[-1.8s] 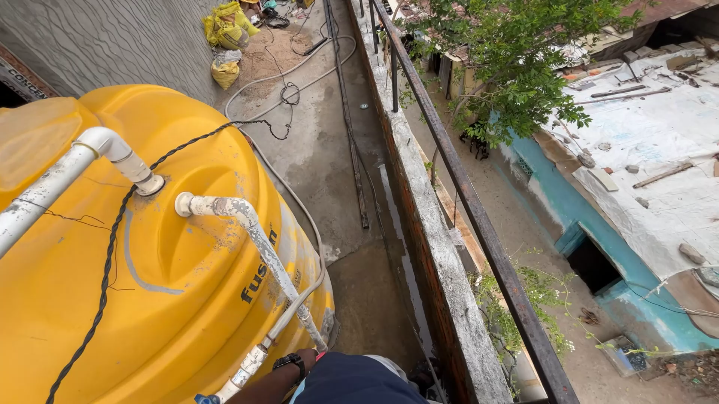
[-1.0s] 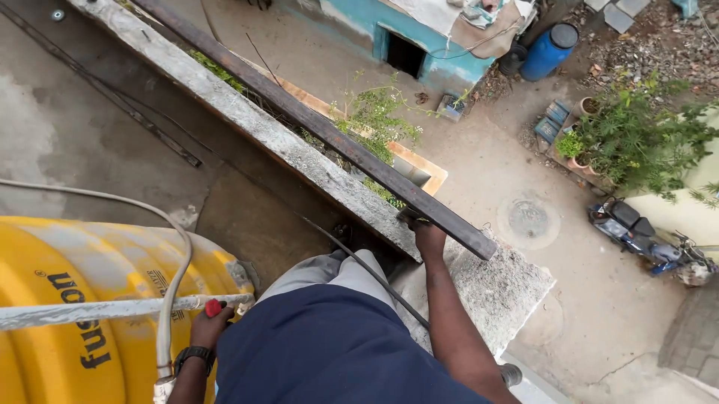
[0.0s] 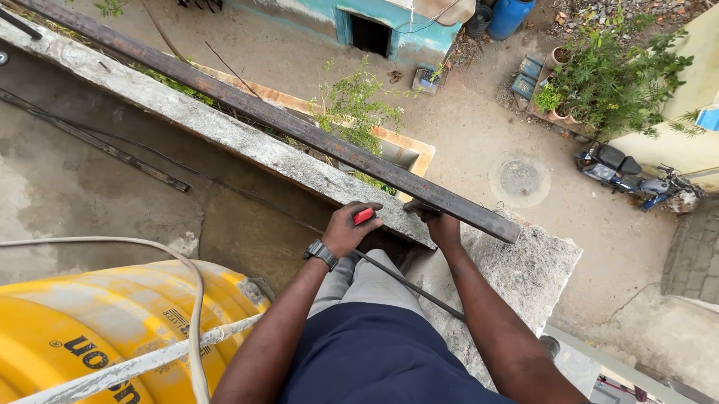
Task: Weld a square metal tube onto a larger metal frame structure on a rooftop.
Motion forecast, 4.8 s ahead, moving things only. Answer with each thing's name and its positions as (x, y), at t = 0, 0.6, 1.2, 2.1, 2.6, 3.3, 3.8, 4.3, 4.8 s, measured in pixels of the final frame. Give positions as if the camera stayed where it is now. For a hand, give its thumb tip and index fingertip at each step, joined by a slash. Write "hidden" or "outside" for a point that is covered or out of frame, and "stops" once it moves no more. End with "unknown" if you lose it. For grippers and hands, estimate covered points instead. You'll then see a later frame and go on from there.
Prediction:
small red spirit level: (363, 215) (395, 202) (405, 220) (401, 226) (398, 227) (391, 222) (382, 222) (393, 223) (382, 219)
long square metal tube: (315, 137) (315, 137) (315, 137) (315, 137) (315, 137) (315, 137) (347, 170) (347, 172) (342, 169)
left hand: (380, 222)/(378, 206) (399, 214)/(400, 206) (409, 224)/(398, 209) (396, 233)/(377, 207) (394, 235)/(382, 213) (366, 236)/(365, 213) (391, 211)/(416, 188) (388, 212)/(414, 190) (381, 211)/(411, 181)
right hand: (420, 209)/(420, 205) (419, 214)/(417, 211) (409, 219)/(414, 207) (399, 213)/(398, 206) (400, 206)/(396, 201) (396, 205)/(398, 206) (387, 207)/(388, 202) (395, 209)/(396, 205) (387, 207)/(387, 203)

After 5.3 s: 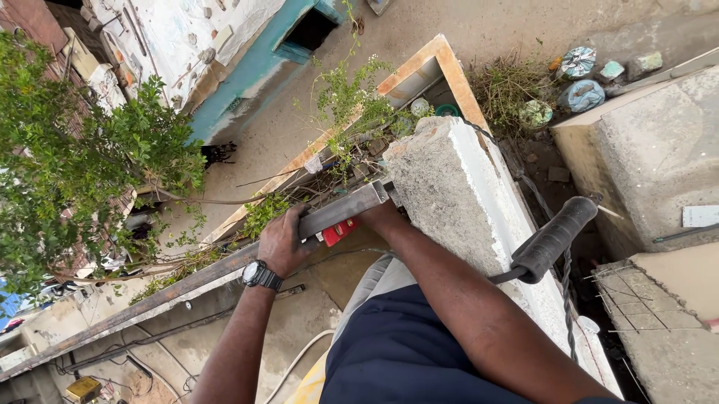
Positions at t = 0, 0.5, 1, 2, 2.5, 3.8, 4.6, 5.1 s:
small red spirit level: (339, 231) (335, 223) (321, 227) (321, 227) (321, 227) (321, 227) (319, 163) (319, 170)
long square metal tube: (286, 233) (287, 217) (289, 206) (244, 215) (124, 271) (326, 100) (327, 101) (290, 142)
left hand: (315, 244)/(303, 205) (310, 235)/(297, 194) (295, 235)/(284, 201) (291, 197)/(281, 170) (363, 137)/(366, 134) (291, 154)/(274, 119) (290, 158)/(276, 123) (280, 176)/(261, 140)
right hand: (349, 198)/(351, 196) (357, 209)/(351, 186) (357, 235)/(370, 211) (222, 262)/(234, 237) outside (319, 197)/(343, 180) (332, 160)/(340, 157) (323, 177)/(330, 170)

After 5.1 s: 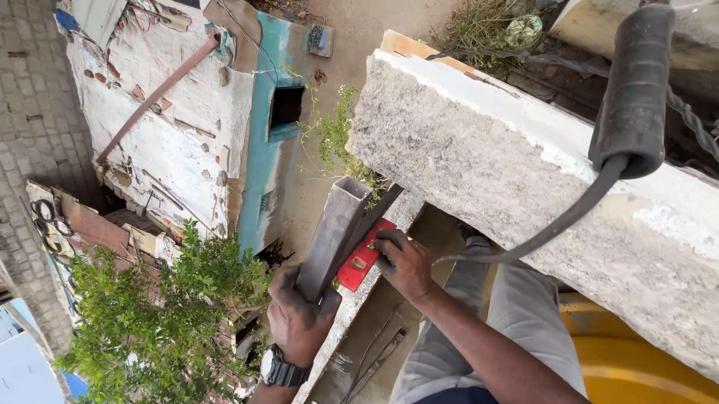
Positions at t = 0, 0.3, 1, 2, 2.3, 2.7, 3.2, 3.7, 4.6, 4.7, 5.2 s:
small red spirit level: (365, 255) (362, 256) (360, 254) (359, 253) (359, 254) (358, 256) (357, 251) (326, 242) stops
long square metal tube: (328, 241) (325, 257) (323, 259) (322, 256) (319, 254) (320, 257) (325, 245) (322, 223) (304, 198) (304, 195) (306, 191)
left hand: (332, 289)/(290, 268) (330, 295)/(286, 277) (328, 293)/(289, 276) (327, 291)/(290, 273) (323, 290)/(283, 273) (323, 292)/(282, 275) (321, 287)/(286, 269) (326, 267)/(287, 245) (316, 235)/(281, 212) stops
right hand: (377, 255)/(378, 245) (373, 262)/(376, 246) (372, 263)/(376, 251) (373, 260)/(377, 246) (372, 260)/(375, 246) (371, 261)/(374, 247) (372, 259)/(376, 239) (396, 283)/(398, 258) unknown

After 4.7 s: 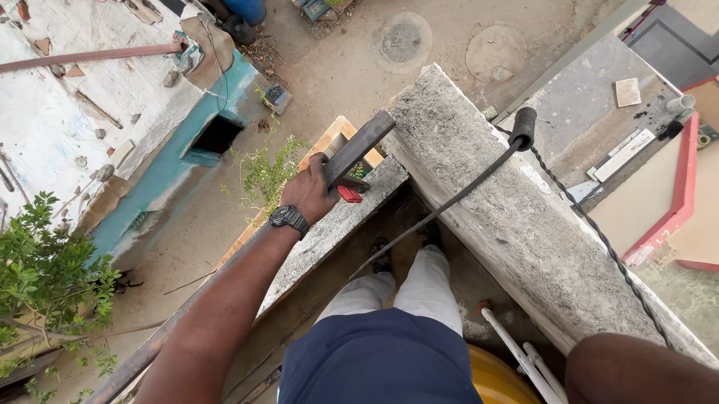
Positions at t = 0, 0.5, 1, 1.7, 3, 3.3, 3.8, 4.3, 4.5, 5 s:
black welding electrode holder: (524, 128) (524, 128) (529, 119) (433, 220) (388, 236) (423, 230) (517, 187) (428, 222) (408, 229) (411, 227)
long square metal tube: (349, 154) (354, 151) (356, 150) (357, 145) (361, 145) (362, 143) (362, 145) (360, 143) (362, 144) (365, 145)

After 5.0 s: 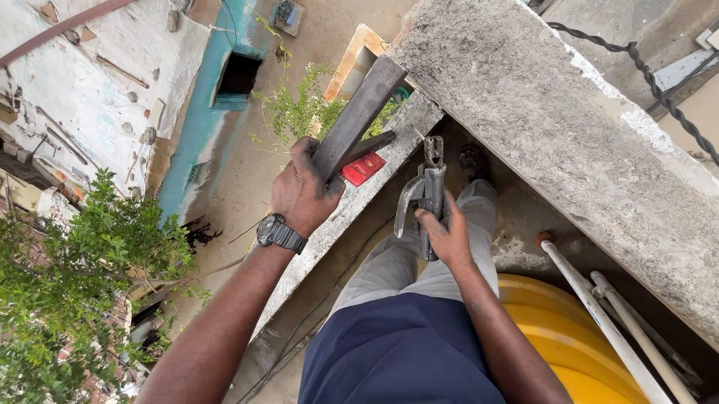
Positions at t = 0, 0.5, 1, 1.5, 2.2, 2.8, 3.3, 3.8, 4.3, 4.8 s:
black welding electrode holder: (430, 200) (387, 224) (380, 218) (381, 218) (378, 221) (419, 211) (653, 125) (656, 88) (658, 54) (640, 54)
right hand: (421, 212)/(426, 192) (389, 249)/(400, 206) (381, 247)/(394, 203) (379, 247)/(391, 206) (378, 248)/(390, 205) (411, 233)/(419, 200) (683, 144)/outside unknown

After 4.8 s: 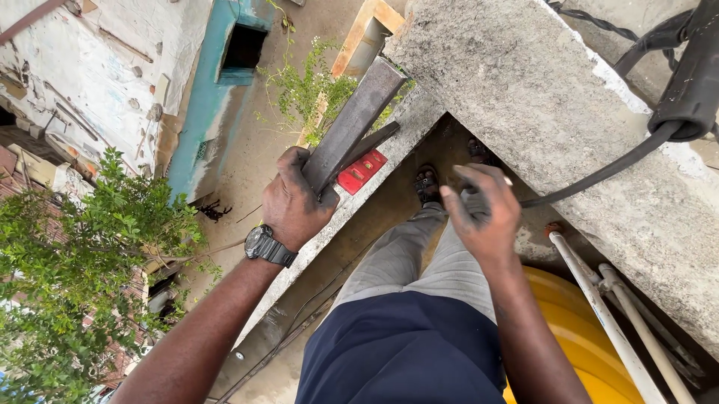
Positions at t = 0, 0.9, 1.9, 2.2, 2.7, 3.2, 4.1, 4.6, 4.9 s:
small red spirit level: (362, 172) (362, 183) (366, 227) (365, 227) (363, 228) (360, 232) (357, 170) stops
black welding electrode holder: (688, 73) (688, 73) (688, 73) (688, 73) (688, 73) (688, 73) (688, 73) (644, 65) (669, 7)
long square metal tube: (349, 128) (353, 142) (369, 175) (369, 174) (369, 171) (365, 173) (355, 149) (342, 125) (356, 114)
left hand: (329, 189)/(299, 151) (337, 188)/(306, 157) (347, 210)/(321, 175) (347, 208)/(320, 174) (345, 205)/(319, 169) (342, 207)/(316, 171) (336, 198)/(309, 159) (329, 179)/(299, 136) (345, 168)/(316, 125)
right hand: (447, 190)/(461, 174) (376, 181)/(385, 152) (378, 190)/(393, 159) (380, 188)/(393, 160) (381, 192)/(394, 162) (379, 201)/(397, 158) (537, 138)/(583, 101) (627, 40)/(651, 25) (651, 41)/outside

